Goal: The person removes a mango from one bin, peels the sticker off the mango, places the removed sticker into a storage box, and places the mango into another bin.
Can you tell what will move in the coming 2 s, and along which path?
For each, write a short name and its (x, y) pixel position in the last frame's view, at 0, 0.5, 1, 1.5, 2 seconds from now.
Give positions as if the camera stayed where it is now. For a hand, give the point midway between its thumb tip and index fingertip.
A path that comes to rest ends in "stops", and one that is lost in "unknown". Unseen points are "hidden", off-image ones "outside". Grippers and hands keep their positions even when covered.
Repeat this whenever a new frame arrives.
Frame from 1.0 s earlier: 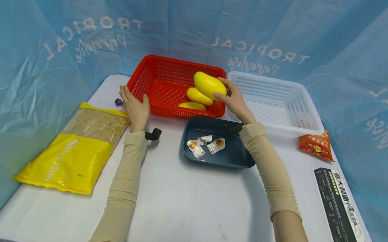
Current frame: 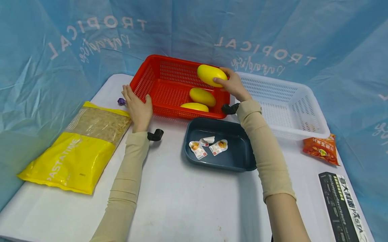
yellow mango: (212, 75) (208, 77) (206, 82) (206, 83) (201, 85)
right hand: (212, 74) (209, 75) (204, 77) stops

